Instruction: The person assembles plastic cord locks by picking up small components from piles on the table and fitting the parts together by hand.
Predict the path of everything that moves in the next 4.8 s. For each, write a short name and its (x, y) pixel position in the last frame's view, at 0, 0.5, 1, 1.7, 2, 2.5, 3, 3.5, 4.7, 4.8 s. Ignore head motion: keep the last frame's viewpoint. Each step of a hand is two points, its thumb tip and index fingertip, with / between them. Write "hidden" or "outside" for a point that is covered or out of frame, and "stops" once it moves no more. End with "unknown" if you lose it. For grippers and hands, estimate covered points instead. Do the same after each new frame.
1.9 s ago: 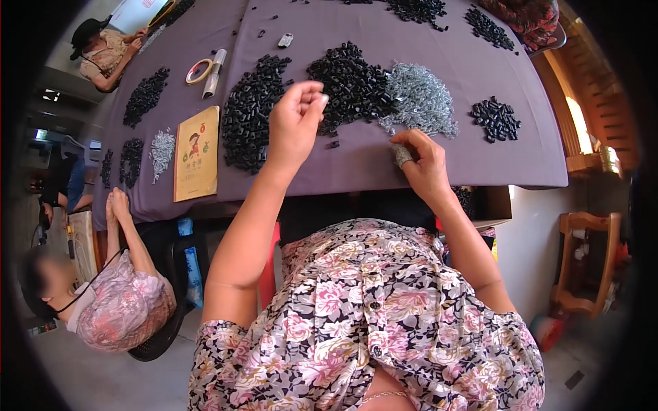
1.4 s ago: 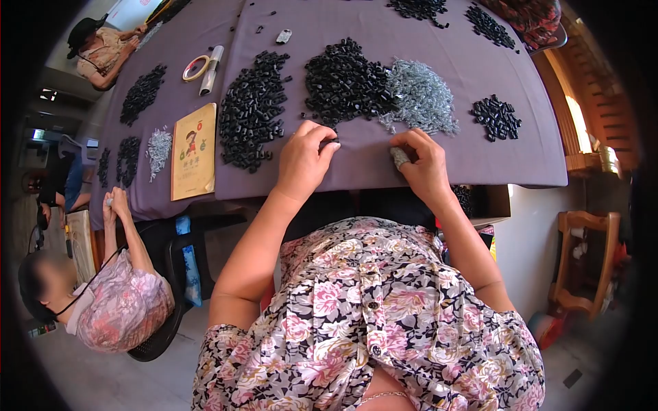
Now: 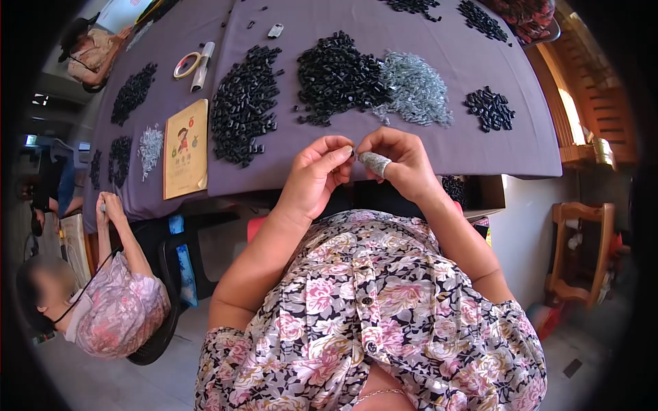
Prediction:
black plastic cord lock housing: (352, 150) (355, 165) (341, 158) (315, 146) (317, 146) (320, 147) (322, 151) (342, 147) (348, 145) (347, 141)
left hand: (345, 149)/(349, 145) (353, 167)/(357, 166) (338, 160)/(343, 159) (315, 149)/(318, 145) unknown
right hand: (365, 159)/(360, 153) (364, 165)/(359, 159) (352, 164)/(344, 154) (342, 133)/(337, 123) (344, 137)/(338, 125) (352, 136)/(340, 124) (348, 140)/(340, 127) (354, 151)/(351, 144) (362, 149)/(349, 136) (359, 152)/(341, 133)

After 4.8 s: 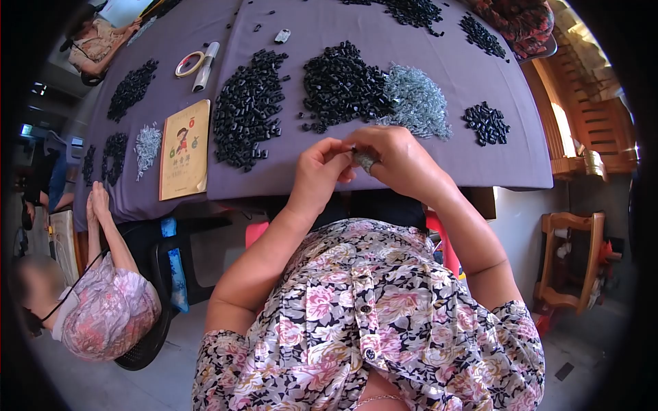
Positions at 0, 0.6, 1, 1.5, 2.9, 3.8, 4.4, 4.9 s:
right hand: (365, 161)/(348, 142) (351, 171)/(349, 152) stops

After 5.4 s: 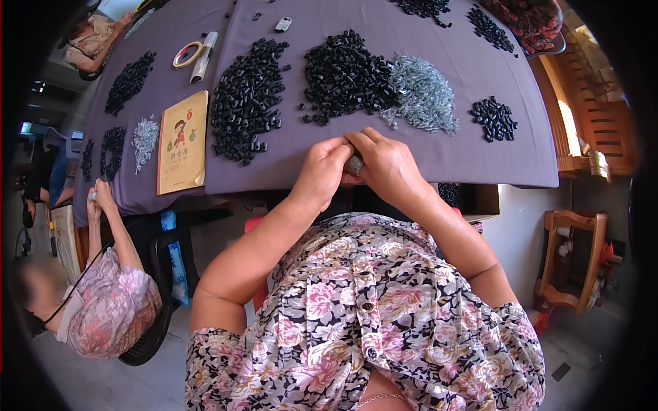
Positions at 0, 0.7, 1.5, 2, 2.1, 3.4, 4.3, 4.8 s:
right hand: (357, 164)/(353, 143) (358, 166)/(352, 147) (370, 156)/(360, 144) (370, 157)/(363, 144) (371, 158)/(363, 144) (358, 157)/(352, 137) (361, 167)/(356, 149) (359, 164)/(349, 141)

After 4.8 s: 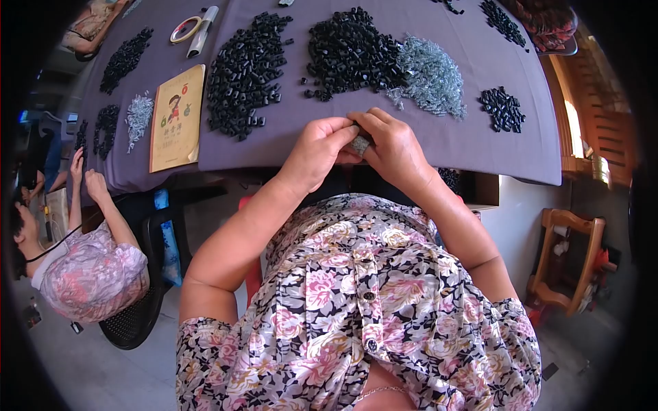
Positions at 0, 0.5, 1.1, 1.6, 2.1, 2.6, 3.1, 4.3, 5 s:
left hand: (353, 124)/(366, 134) (354, 125)/(368, 134) (355, 121)/(366, 133) (351, 117)/(363, 127) (348, 119)/(361, 126) (345, 120)/(365, 125) (356, 132)/(362, 127) (356, 141)/(361, 134) (359, 143)/(361, 137)
right hand: (362, 143)/(354, 118) (368, 149)/(354, 116) (363, 147)/(361, 128) (362, 141)/(352, 116) (361, 141)/(351, 111) (364, 143)/(349, 108) (371, 131)/(356, 116) (375, 140)/(365, 128) (375, 143)/(371, 135)

